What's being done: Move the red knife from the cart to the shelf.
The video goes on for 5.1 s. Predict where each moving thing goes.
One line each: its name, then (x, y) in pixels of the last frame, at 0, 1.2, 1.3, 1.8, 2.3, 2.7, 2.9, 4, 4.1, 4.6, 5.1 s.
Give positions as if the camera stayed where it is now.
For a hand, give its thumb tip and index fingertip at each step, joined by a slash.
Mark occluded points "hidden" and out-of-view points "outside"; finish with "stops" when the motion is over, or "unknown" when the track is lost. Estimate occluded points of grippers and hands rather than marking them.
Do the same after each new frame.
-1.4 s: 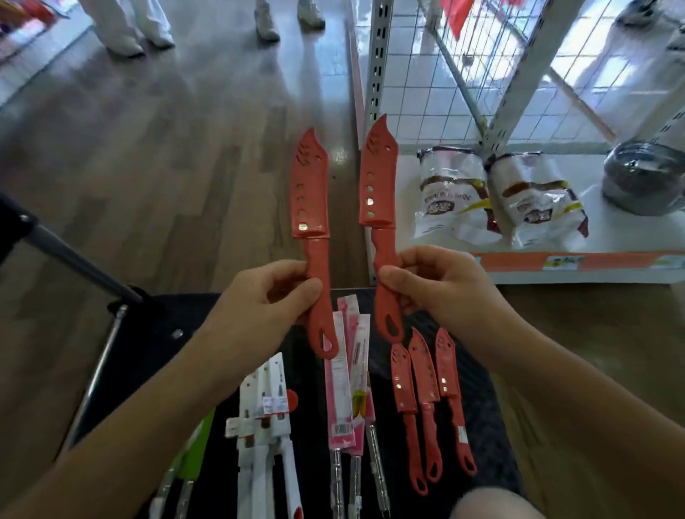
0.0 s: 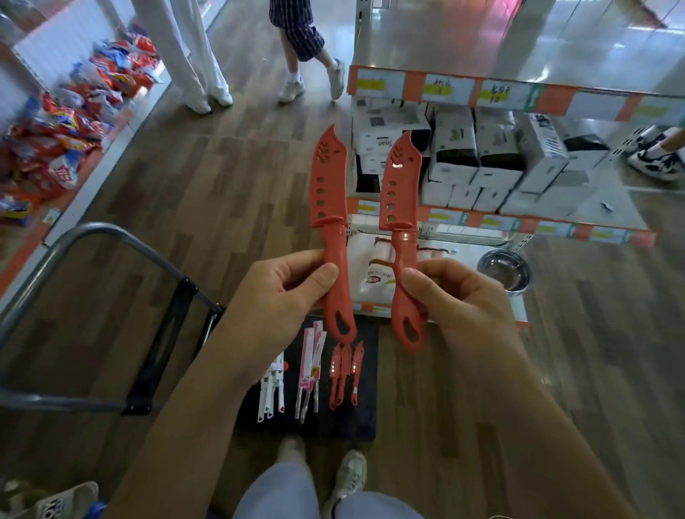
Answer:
red sheathed knife: (333, 230) (349, 70) (354, 51) (349, 19) (336, 25) (343, 24) (350, 18) (395, 46) stops
red sheathed knife: (402, 238) (390, 84) (393, 66) (387, 17) (369, 42) stops
left hand: (337, 265)/(355, 251) (345, 87)/(352, 66) (351, 68)/(357, 46) (348, 30)/(353, 10) (339, 36)/(342, 19) (347, 35)/(349, 15) (353, 33)/(356, 11) (401, 39)/(396, 42) (404, 36)/(398, 39) (390, 35)/(385, 29) (353, 61)/(353, 49)
right hand: (404, 273)/(394, 271) (381, 98)/(380, 100) (386, 78)/(386, 79) (385, 23)/(386, 19) (364, 43)/(367, 46) (363, 50)/(370, 54) (370, 45)/(372, 50) (417, 37)/(418, 29) (416, 38)/(417, 30) (400, 44)/(401, 30) (395, 61)/(392, 43)

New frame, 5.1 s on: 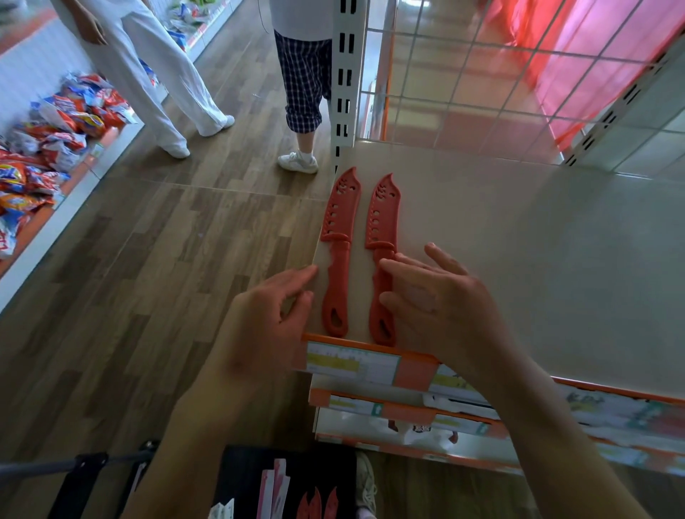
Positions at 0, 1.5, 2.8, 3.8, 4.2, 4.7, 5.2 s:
red sheathed knife: (331, 505) (331, 505) (331, 505) (331, 505) (331, 505) (337, 514) outside
red sheathed knife: (316, 505) (316, 505) (316, 505) (316, 505) (316, 505) (316, 517) outside
left hand: (307, 284)/(310, 252) outside/(216, 476) outside outside outside outside outside
right hand: (381, 295)/(378, 251) outside/(299, 511) outside outside outside outside outside

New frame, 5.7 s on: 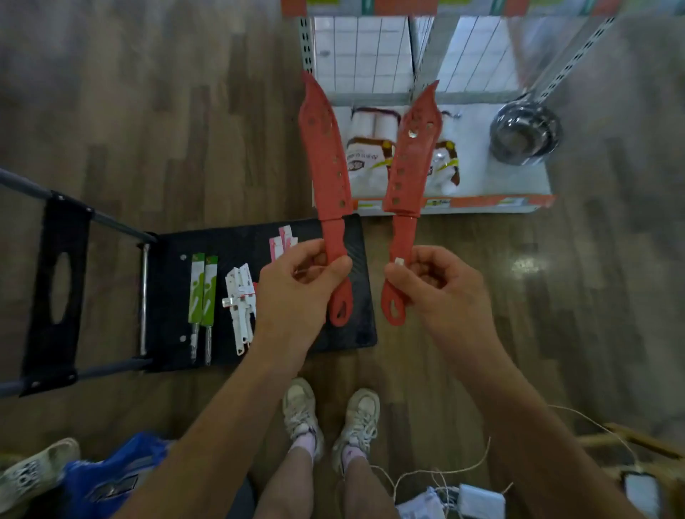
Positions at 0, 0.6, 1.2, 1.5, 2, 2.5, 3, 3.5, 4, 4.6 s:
red sheathed knife: (405, 212) hidden hidden hidden hidden outside outside outside outside outside

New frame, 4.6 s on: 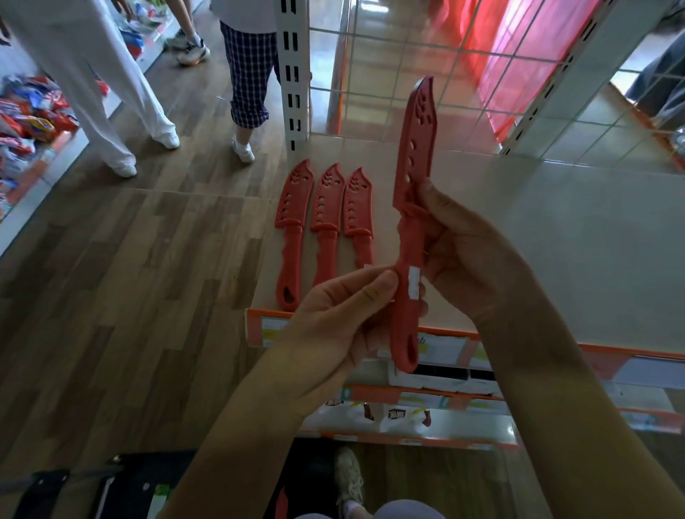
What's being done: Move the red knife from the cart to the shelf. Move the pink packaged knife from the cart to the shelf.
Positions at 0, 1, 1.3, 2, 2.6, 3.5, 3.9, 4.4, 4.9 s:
red sheathed knife: (411, 223) (402, 233) (399, 238) (390, 241) stops
left hand: (395, 286)/(431, 280) (354, 294)/(349, 289) (352, 294)/(348, 288) (349, 292)/(347, 287) (344, 295)/(335, 281) outside outside outside outside
right hand: (420, 188)/(395, 197) (395, 207)/(398, 216) (393, 210)/(396, 221) (388, 217)/(395, 220) (387, 222)/(392, 211) outside/(318, 517) outside outside outside

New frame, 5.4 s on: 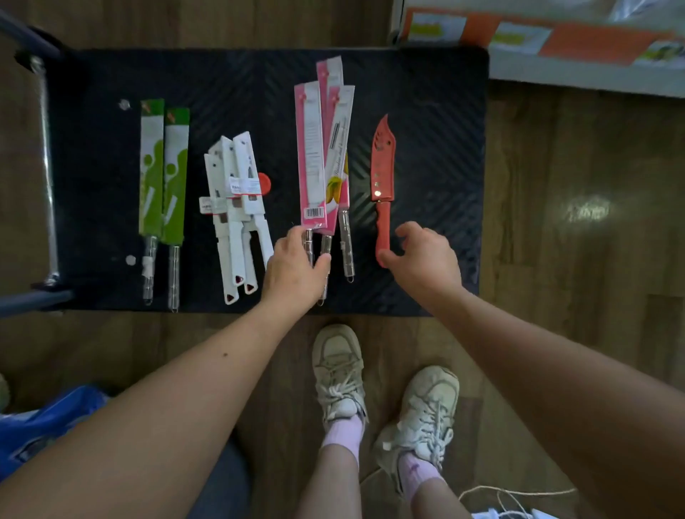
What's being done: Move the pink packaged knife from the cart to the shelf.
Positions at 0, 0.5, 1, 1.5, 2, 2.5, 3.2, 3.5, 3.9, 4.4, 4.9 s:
red sheathed knife: (382, 197) (388, 196) (389, 193) (455, 126) outside hidden hidden hidden hidden hidden hidden
pink packaged knife: (311, 180) (310, 177) (310, 171) (391, 64) hidden hidden hidden hidden hidden hidden hidden
left hand: (327, 248)/(304, 222) (312, 241)/(297, 225) (317, 243)/(306, 238) (365, 211)/(347, 192) unknown
right hand: (380, 246)/(396, 233) (371, 237)/(389, 221) (374, 237)/(374, 237) (458, 183)/(475, 171) unknown

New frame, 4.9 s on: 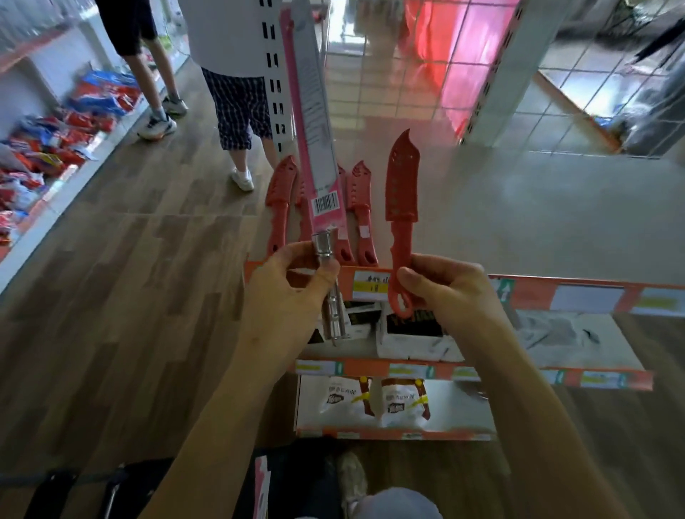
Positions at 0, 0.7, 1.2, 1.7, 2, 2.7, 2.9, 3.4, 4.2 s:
red sheathed knife: (401, 223) (391, 204) (384, 210) stops
pink packaged knife: (320, 169) (341, 150) (346, 158) (401, 158) (445, 178) (446, 196) (439, 196) (425, 192) (417, 196)
left hand: (336, 252)/(332, 247) (354, 219)/(352, 211) (355, 220)/(347, 213) (398, 226)/(404, 212) (445, 236)/(461, 228) (405, 237)/(396, 234) stops
right hand: (393, 266)/(392, 258) (385, 230)/(383, 239) (378, 235)/(376, 235) (419, 189)/(412, 196) (450, 164)/(422, 168) (442, 184)/(438, 183) (436, 182)/(435, 182) (422, 181)/(420, 185) (410, 182)/(417, 188)

